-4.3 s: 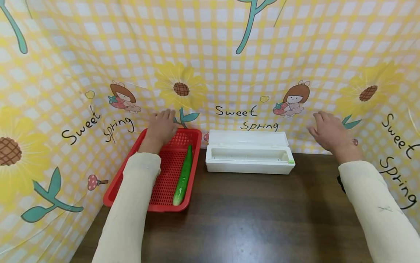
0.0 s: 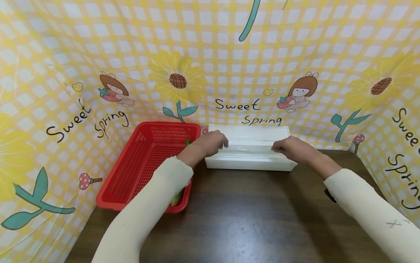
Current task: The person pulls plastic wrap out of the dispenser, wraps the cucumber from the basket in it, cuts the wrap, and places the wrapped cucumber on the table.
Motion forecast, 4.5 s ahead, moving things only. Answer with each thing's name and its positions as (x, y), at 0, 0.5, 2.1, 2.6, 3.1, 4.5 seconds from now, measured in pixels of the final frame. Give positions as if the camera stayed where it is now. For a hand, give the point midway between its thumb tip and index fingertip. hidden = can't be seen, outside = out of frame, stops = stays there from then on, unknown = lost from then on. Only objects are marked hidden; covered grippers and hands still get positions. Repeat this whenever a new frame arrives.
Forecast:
clear plastic wrap sheet: (249, 150) (251, 151) (255, 155) (255, 158) (256, 162) (258, 175)
left hand: (216, 148) (215, 149) (215, 155) (214, 159) (212, 164) (212, 185)
right hand: (266, 151) (269, 150) (283, 158) (287, 162) (291, 166) (299, 185)

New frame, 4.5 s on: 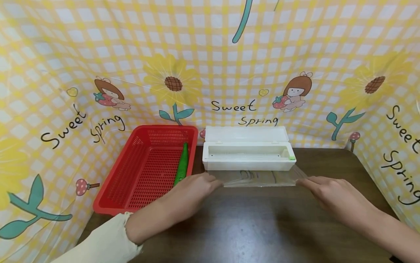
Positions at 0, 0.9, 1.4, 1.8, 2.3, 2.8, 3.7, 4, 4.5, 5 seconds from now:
clear plastic wrap sheet: (255, 175) (254, 189) (251, 194) stops
left hand: (210, 187) (209, 213) (211, 222) (211, 224) (211, 225) (208, 230) (206, 242) (205, 242) (206, 244) (205, 238)
right hand: (296, 185) (297, 213) (290, 225) (282, 223) (277, 224) (277, 226) (277, 226) (277, 226) (276, 223) (277, 221)

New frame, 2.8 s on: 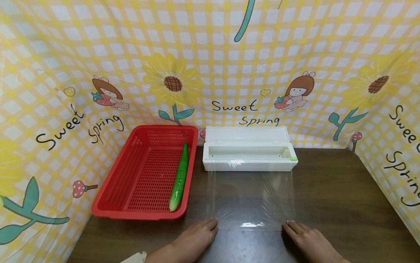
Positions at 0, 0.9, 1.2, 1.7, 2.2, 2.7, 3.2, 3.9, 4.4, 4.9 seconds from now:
left hand: (209, 232) (206, 245) (206, 245) (207, 247) (206, 241) (203, 229) (201, 223) (203, 225) (200, 201) (171, 166)
right hand: (279, 228) (279, 228) (279, 228) (278, 225) (280, 223) stops

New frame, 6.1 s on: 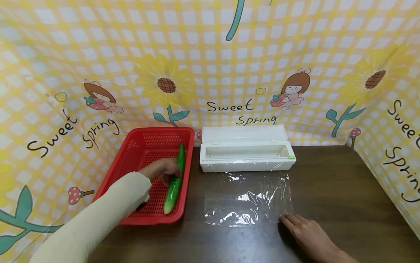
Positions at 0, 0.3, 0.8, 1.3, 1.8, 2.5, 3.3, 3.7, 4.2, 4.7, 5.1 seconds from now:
green cucumber: (177, 179) (168, 173) (169, 166) (171, 161) (173, 153) (188, 152) (220, 168) (234, 175) (242, 181) (245, 192) (249, 197)
left hand: (175, 172) (167, 168) (165, 160) (166, 157) (168, 150) (184, 151) (215, 167) (229, 174) (237, 180) (240, 190) (243, 194)

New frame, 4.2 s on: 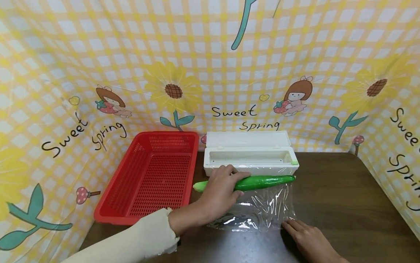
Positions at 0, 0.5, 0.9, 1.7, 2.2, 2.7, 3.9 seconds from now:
green cucumber: (245, 183) (249, 194) (252, 200) (256, 207) stops
left hand: (240, 183) (243, 193) (246, 198) (252, 204) (250, 204) stops
right hand: (281, 225) (280, 225) (280, 225) (281, 224) (279, 223) (280, 223) (276, 213)

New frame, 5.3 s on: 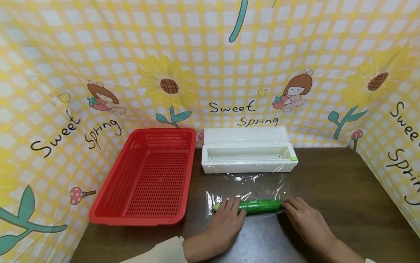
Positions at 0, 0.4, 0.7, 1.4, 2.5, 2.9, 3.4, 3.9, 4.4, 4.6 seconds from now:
left hand: (230, 216) (226, 212) (223, 206) (224, 199) (232, 200) (228, 198) (233, 198) stops
right hand: (274, 205) (274, 205) (274, 204) (278, 201) (270, 201) (268, 201) (265, 199) (257, 197) stops

